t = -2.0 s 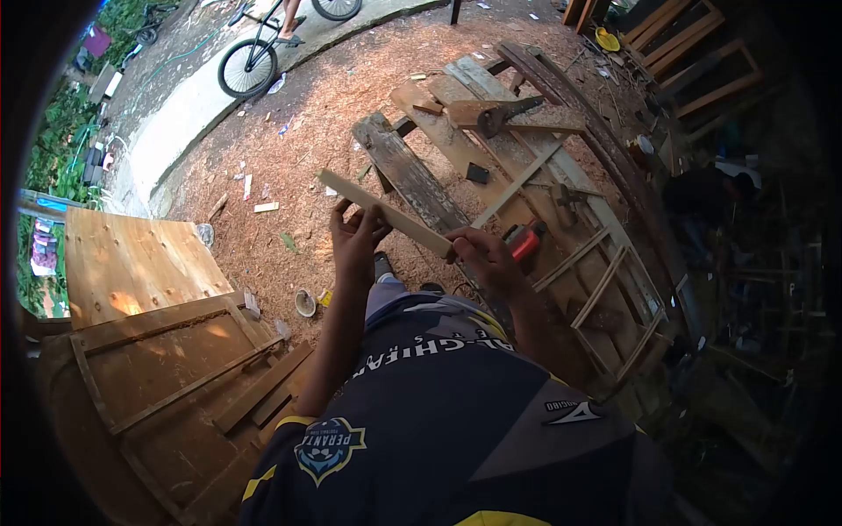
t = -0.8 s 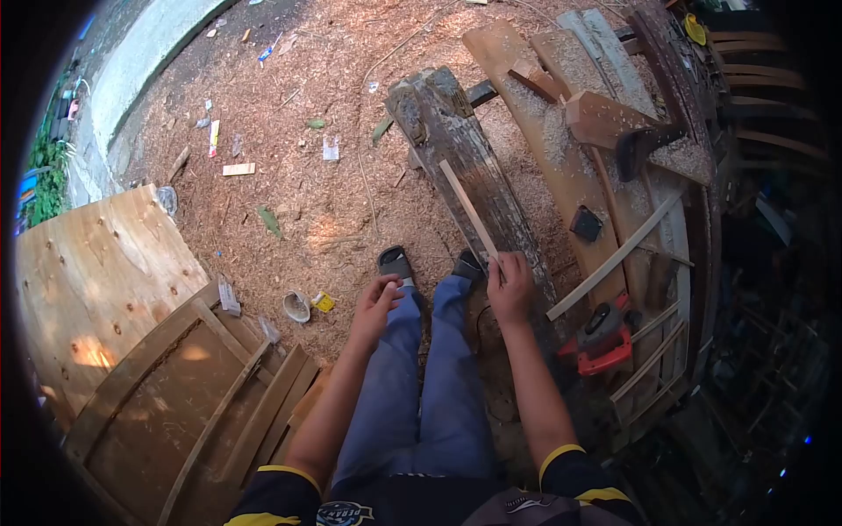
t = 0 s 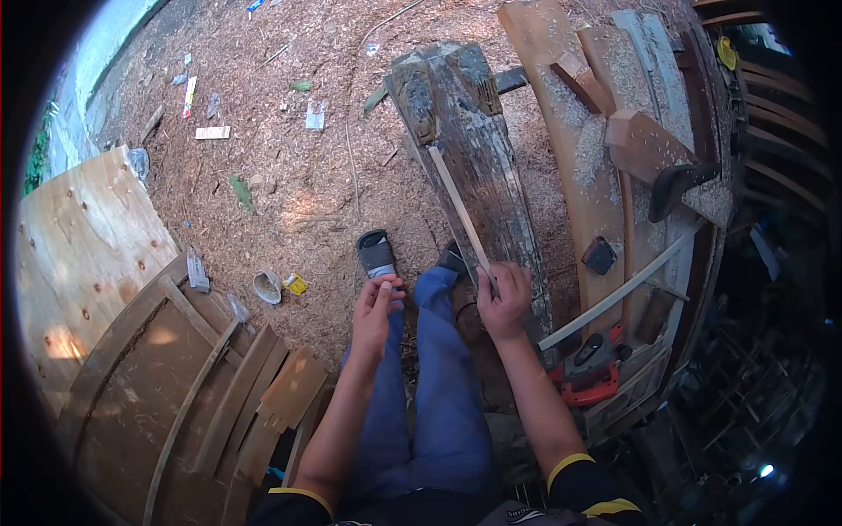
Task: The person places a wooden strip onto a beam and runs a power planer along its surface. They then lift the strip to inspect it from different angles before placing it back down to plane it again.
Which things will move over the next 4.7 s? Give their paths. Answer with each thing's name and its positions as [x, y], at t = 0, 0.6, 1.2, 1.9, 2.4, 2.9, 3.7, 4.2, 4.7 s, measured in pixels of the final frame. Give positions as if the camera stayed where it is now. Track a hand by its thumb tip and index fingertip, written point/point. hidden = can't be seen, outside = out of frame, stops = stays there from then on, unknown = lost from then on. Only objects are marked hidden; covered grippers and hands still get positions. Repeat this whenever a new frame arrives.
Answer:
red electric planer: [588, 370] [588, 370] [588, 370] [588, 370] [588, 370] [588, 370] [591, 367] [546, 391] [528, 378]
left hand: [386, 283]/[394, 277] [454, 192]/[408, 169] [455, 187]/[421, 166] [452, 178]/[433, 166] [550, 214]/[546, 162] [532, 201]/[541, 166] [526, 381]/[534, 371] [409, 346]/[415, 339] [375, 352]/[381, 346]
right hand: [483, 269]/[491, 269] [481, 267]/[487, 265] [483, 268]/[492, 265] [485, 262]/[497, 263] [561, 325]/[564, 317] [596, 384]/[601, 379] [605, 380]/[605, 374] [561, 426]/[560, 420] [539, 415]/[537, 411]

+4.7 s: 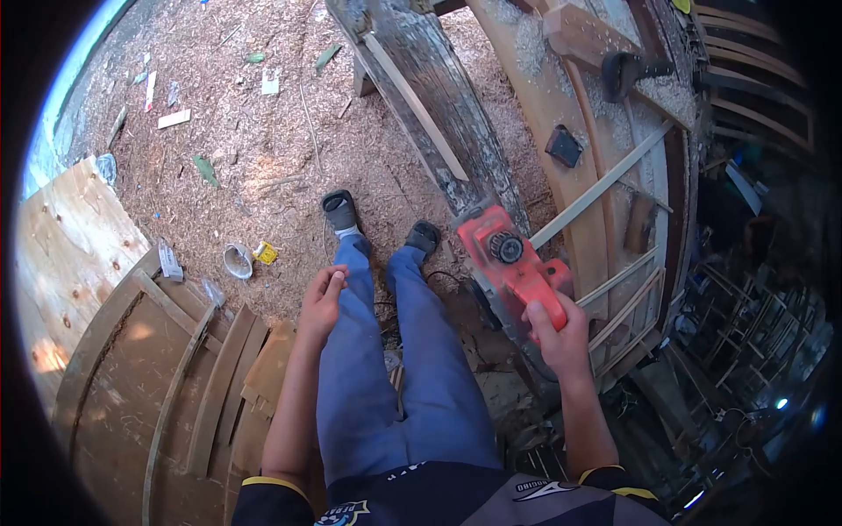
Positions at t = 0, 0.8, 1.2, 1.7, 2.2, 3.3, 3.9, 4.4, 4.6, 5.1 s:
red electric planer: [512, 274] [495, 214] [488, 193] [437, 97] [473, 161] [430, 105] [483, 187] [426, 92] [460, 133] [479, 179]
left hand: [338, 273]/[345, 270] [306, 232]/[316, 230] [290, 225]/[300, 223] [282, 217]/[294, 216] [283, 222]/[294, 220] [272, 219]/[285, 218] [296, 207]/[308, 207] [303, 185]/[316, 185] [309, 181]/[321, 181] [300, 200]/[313, 199]
right hand: [533, 303]/[530, 304] [521, 237]/[513, 246] [509, 210]/[503, 219] [449, 88]/[450, 112] [496, 172]/[491, 190] [446, 107]/[448, 131] [503, 208]/[500, 211] [440, 86]/[442, 105] [482, 143]/[480, 159] [498, 201]/[498, 203]

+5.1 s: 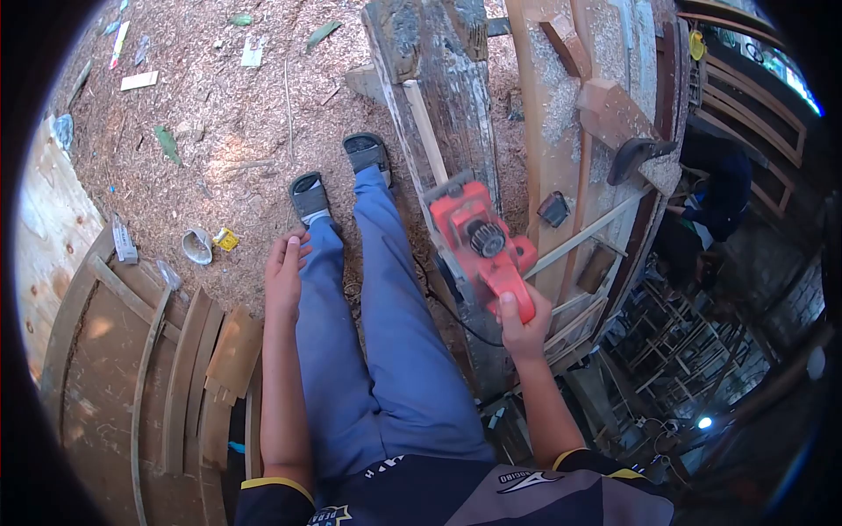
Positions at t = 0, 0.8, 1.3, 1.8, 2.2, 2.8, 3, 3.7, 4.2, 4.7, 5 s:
red electric planer: [480, 249] [494, 276] [461, 180] [492, 278] [479, 232] [495, 273] [492, 292] [468, 184] [494, 292] [470, 207] [465, 195]
left hand: [292, 237]/[303, 232] [311, 236]/[321, 230] [285, 236]/[297, 228] [293, 248]/[303, 240] [288, 252]/[299, 244] [314, 254]/[324, 247] [306, 255]/[315, 247] [302, 249]/[311, 241] [309, 252]/[317, 244] [290, 254]/[300, 246] [293, 250]/[303, 244]
right hand: [502, 294]/[498, 288] [515, 314]/[507, 309] [491, 223]/[483, 220] [516, 316]/[507, 319] [505, 271]/[496, 267] [517, 313]/[509, 311] [511, 328]/[503, 324] [500, 210]/[488, 214] [514, 328]/[508, 322] [496, 246]/[489, 244] [499, 220]/[484, 228]

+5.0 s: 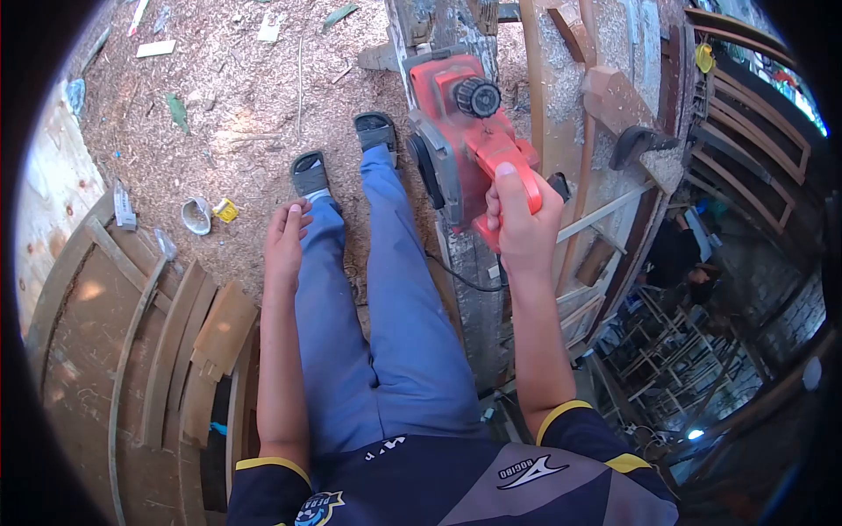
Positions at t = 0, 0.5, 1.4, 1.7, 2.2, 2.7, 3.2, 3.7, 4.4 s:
red electric planer: [470, 142] [487, 258] [490, 231] [488, 249] [471, 135] [491, 265] [467, 139] [487, 237] [468, 125]
left hand: [294, 205]/[304, 202] [296, 208]/[305, 205] [296, 195]/[306, 191] [292, 209]/[302, 206] [289, 209]/[299, 204] [300, 212]/[310, 209] [272, 206]/[284, 202] [295, 198]/[304, 195] [375, 193]/[388, 187]
right hand: [503, 166]/[487, 177] [507, 294]/[500, 291] [515, 271]/[504, 271] [509, 285]/[503, 279] [501, 159]/[490, 162] [512, 301]/[504, 302] [500, 171]/[491, 174] [514, 275]/[503, 276] [501, 151]/[488, 155]

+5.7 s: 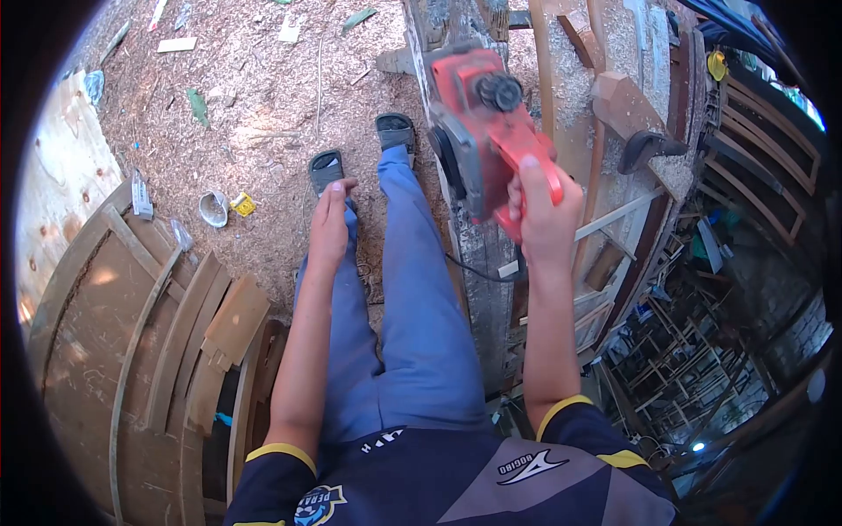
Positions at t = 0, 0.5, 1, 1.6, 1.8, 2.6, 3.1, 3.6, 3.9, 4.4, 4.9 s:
red electric planer: [492, 134] [493, 239] [478, 136] [493, 221] [488, 162] [496, 237] [488, 126] [501, 234] [491, 184] [466, 102] [503, 155]
left hand: [336, 185]/[354, 183] [371, 201]/[397, 201] [325, 191]/[377, 171] [320, 204]/[367, 187] [314, 209]/[361, 190] [314, 206]/[359, 193] [322, 199]/[364, 189] [320, 198]/[361, 191] [311, 201]/[351, 195] [294, 195]/[336, 186] [283, 194]/[326, 183]
right hand: [527, 157]/[510, 171] [510, 274]/[503, 271] [507, 162]/[494, 166] [515, 257]/[507, 256] [514, 194]/[505, 201] [515, 271]/[507, 270] [516, 141]/[500, 148] [519, 271]/[510, 267] [513, 225]/[505, 224] [510, 127]/[500, 146] [553, 194]/[537, 208]

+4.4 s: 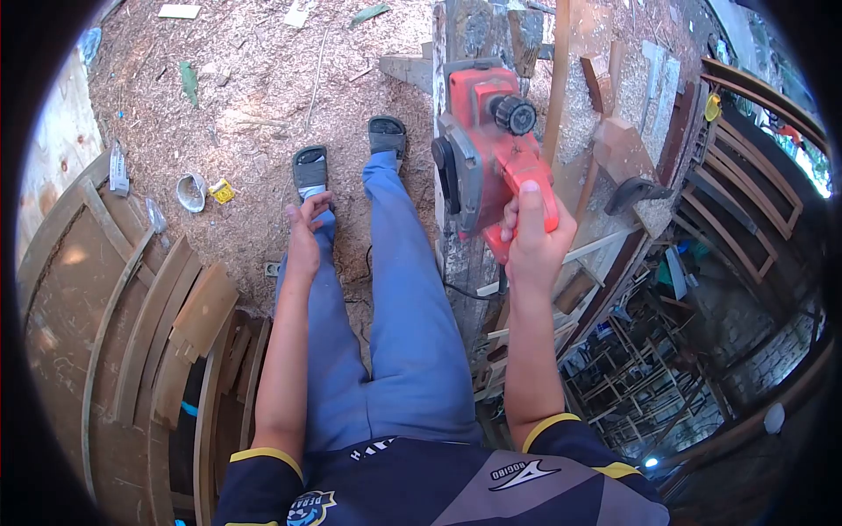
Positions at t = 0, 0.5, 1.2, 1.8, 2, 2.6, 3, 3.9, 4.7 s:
short pale wooden strip: [465, 148] [465, 148] [465, 148] [465, 148] [465, 148] [465, 148] [465, 148] [462, 166] [491, 196]
red electric planer: [493, 150] [521, 210] [488, 209] [487, 139] [494, 180] [516, 291] [554, 248] [560, 227] [560, 227]
left hand: [288, 204]/[330, 195] [278, 202]/[321, 191] [284, 200]/[324, 194] [288, 210]/[327, 198] [285, 213]/[325, 199] [382, 217]/[382, 200] [475, 177]/[504, 163] [473, 163]/[489, 162] [351, 226]/[362, 213]
right hand: [531, 182]/[515, 196] [558, 252]/[540, 262] [510, 250]/[500, 254] [533, 159]/[515, 179] [538, 212]/[518, 222] [553, 315]/[532, 306] [594, 267]/[575, 258] [511, 257]/[533, 238] [517, 276]/[526, 273]

